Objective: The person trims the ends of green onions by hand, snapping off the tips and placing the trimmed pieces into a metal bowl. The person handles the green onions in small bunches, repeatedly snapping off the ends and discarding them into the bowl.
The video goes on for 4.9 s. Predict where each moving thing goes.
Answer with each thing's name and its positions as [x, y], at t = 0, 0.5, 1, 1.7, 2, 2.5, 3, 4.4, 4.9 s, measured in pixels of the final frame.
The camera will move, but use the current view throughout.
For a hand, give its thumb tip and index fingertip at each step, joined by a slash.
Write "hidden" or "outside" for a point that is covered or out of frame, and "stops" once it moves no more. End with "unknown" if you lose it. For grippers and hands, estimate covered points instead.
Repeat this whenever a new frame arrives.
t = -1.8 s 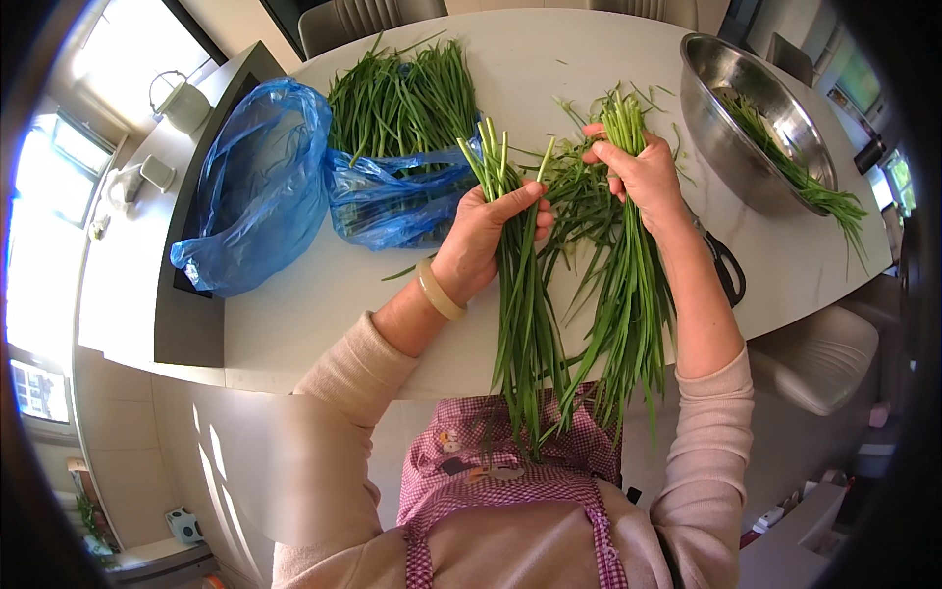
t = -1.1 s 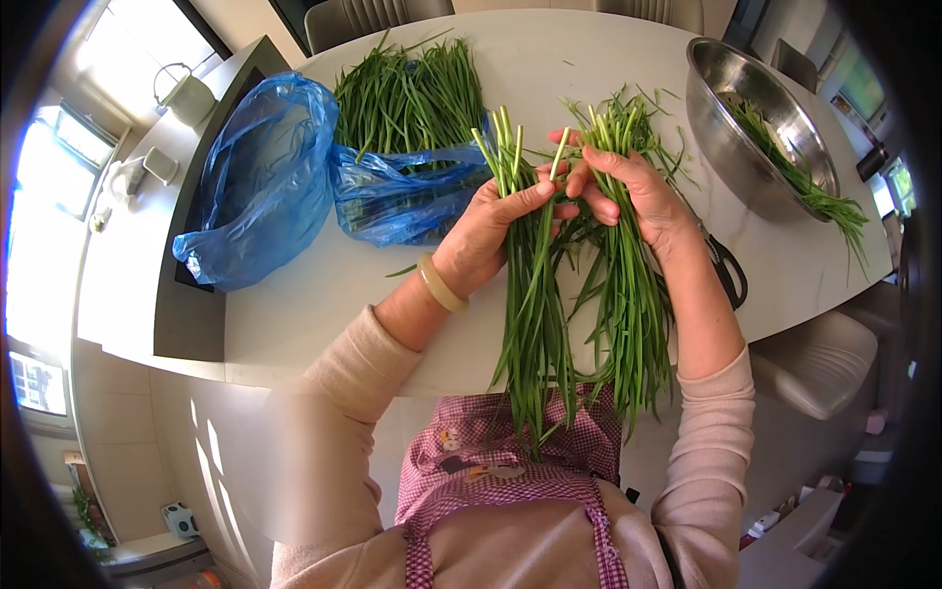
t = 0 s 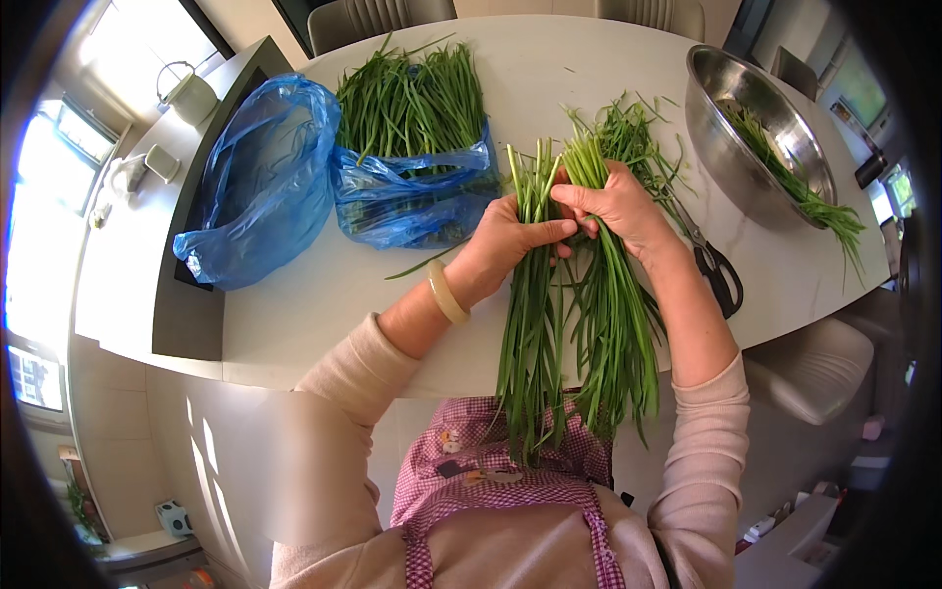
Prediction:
large bunch of green onions: [609, 272] [625, 268] [634, 260] [613, 271] [606, 272] [610, 274] [632, 265] [605, 275] [607, 274]
small bunch of green onions: [531, 294] [519, 289] stops
left hand: [569, 216]/[572, 200] [540, 188]/[549, 188] [530, 180]/[539, 182] [544, 192]/[559, 203] [545, 192]/[561, 206] [546, 195]/[550, 197] [545, 193]/[552, 194] [551, 199]/[561, 208] [550, 204]/[550, 204]
right hand: [562, 187]/[559, 187] [587, 169]/[590, 180] [636, 124]/[633, 122] [599, 141]/[597, 150] [577, 158]/[575, 169] [558, 188]/[564, 190] [630, 132]/[630, 123] [566, 172]/[566, 178] [566, 174]/[568, 178]

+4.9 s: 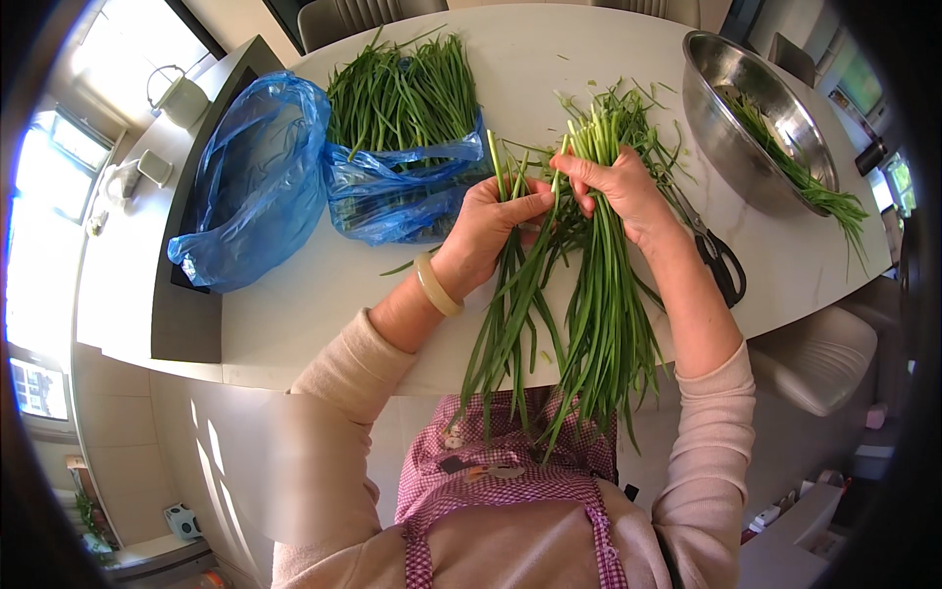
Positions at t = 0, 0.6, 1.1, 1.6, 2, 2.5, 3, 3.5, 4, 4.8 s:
large bunch of green onions: [606, 265] [619, 264] [608, 266] [608, 267] [611, 266] [630, 257] [618, 255] [619, 259] [622, 265] [629, 257]
right hand: [561, 163]/[564, 167] [582, 140]/[583, 138] [560, 164]/[560, 168] [561, 166]/[556, 172] [570, 160]/[566, 161] [601, 133]/[599, 137] [583, 135]/[577, 142] [576, 150]/[575, 157] [575, 165]/[579, 169] [599, 138]/[596, 139]

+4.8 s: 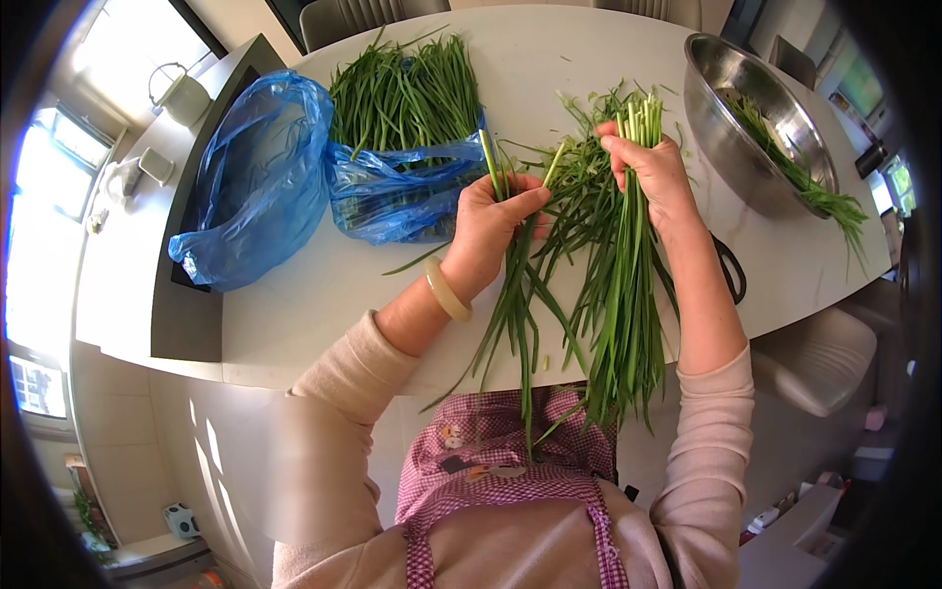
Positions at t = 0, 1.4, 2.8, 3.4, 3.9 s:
large bunch of green onions: [630, 258] [616, 265] [610, 259] [617, 260] [616, 264]
small bunch of green onions: [514, 277] [520, 276] [523, 269] [541, 272] [541, 264]
left hand: [542, 190]/[539, 189] [546, 186]/[558, 194] [549, 185]/[558, 205] [542, 179]/[553, 190] [551, 187]/[553, 193]
right hand: [600, 139]/[597, 140] [567, 161]/[564, 152] [585, 141]/[581, 141] [578, 147]/[582, 159] [564, 166]/[568, 173]

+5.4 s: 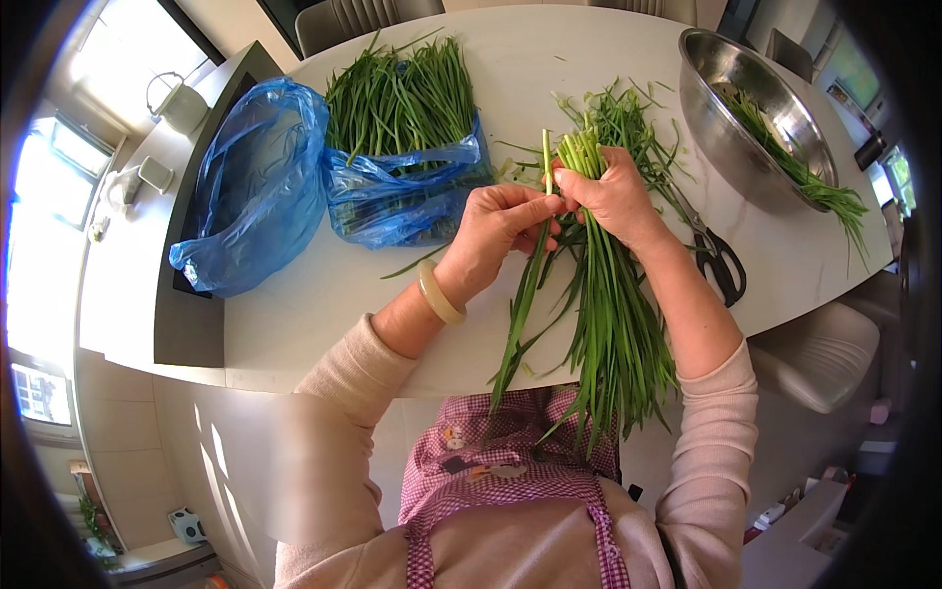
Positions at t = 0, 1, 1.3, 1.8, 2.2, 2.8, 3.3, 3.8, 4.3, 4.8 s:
large bunch of green onions: [606, 272] [605, 275] [609, 267] [618, 257] [621, 257] [603, 272] [628, 257] [626, 256] [619, 263] [613, 268]
small bunch of green onions: [530, 272] [527, 273] [511, 268] [515, 270] [518, 270] [523, 277] [516, 270] [511, 267] [513, 266] [521, 271]
left hand: [553, 200]/[555, 210] [550, 198]/[558, 210] [548, 198]/[560, 210] [550, 198]/[554, 207] [549, 197]/[537, 206] [552, 206]/[535, 215] [551, 205]/[541, 213] [545, 195]/[547, 208] [549, 201]/[532, 209] [556, 212]/[539, 219]
right hand: [557, 171]/[555, 177] [556, 172]/[557, 175] [573, 152]/[572, 157] [581, 140]/[569, 125] [584, 135]/[583, 135] [550, 170]/[552, 173] [602, 136]/[598, 123] [596, 136]/[594, 137] [568, 149]/[567, 148] [563, 158]/[562, 160]

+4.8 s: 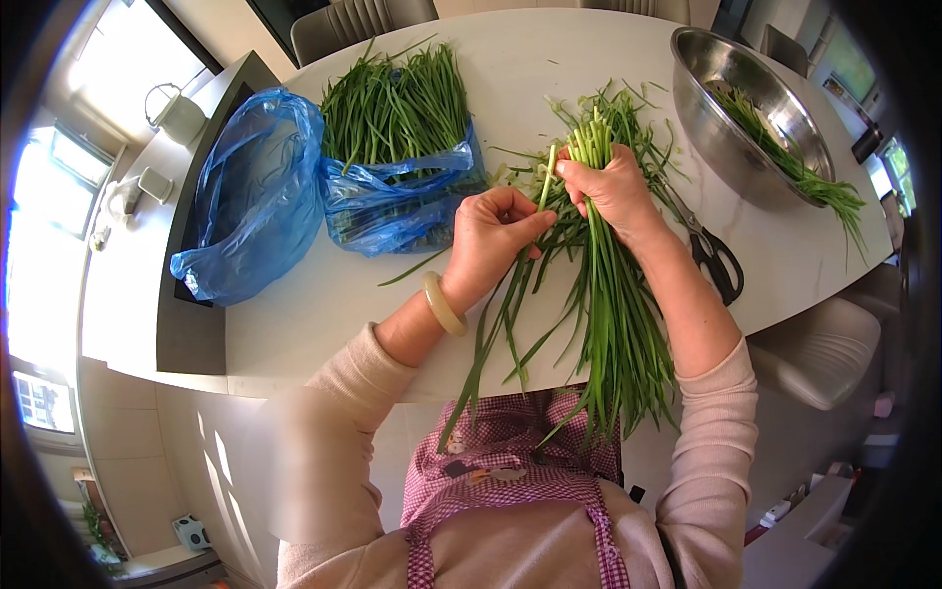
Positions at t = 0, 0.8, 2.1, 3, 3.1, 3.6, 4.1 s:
large bunch of green onions: [608, 269] [601, 272] [607, 264] [605, 265] [606, 252] [542, 263] [543, 276]
left hand: [550, 216]/[534, 223] [538, 199]/[533, 205] [536, 200]/[530, 209] [539, 179]/[549, 196] [551, 179]/[552, 171] [608, 217]/[611, 183] [605, 228]/[616, 195]
right hand: [555, 162]/[554, 163] [541, 165]/[546, 173] [562, 150]/[559, 151] [547, 161]/[542, 170] [561, 138]/[556, 148] [702, 30]/[644, 18] [659, 82]/[643, 64]

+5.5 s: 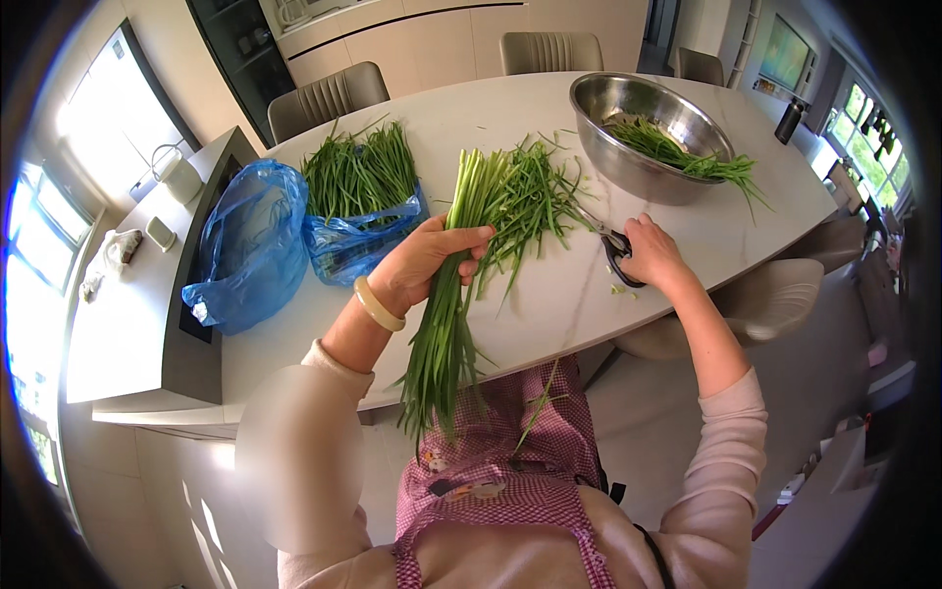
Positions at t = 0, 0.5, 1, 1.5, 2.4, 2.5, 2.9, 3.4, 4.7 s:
large bunch of green onions: [449, 287] [454, 282] [455, 277] [458, 294] [481, 273] [489, 249] [535, 213] [513, 213] [460, 217]
black-handled scissors: [608, 240] [627, 248] [581, 226] [573, 222] [596, 226] [593, 225] [597, 229] [606, 234] [606, 234]
left hand: [488, 230]/[491, 233] [489, 224]/[493, 228] [494, 235]/[494, 235] [510, 258]/[500, 257] [506, 207]/[506, 211] [500, 176]/[497, 186] [495, 113]/[500, 120] [490, 133]/[497, 142] [414, 141]/[420, 136]
right hand: [626, 257]/[634, 238] [635, 254]/[630, 241] [586, 283]/[579, 214] [578, 249]/[568, 222] [595, 242]/[607, 226] [597, 237]/[605, 223] [552, 185]/[529, 195] [551, 192]/[548, 151] [579, 186]/[552, 192]

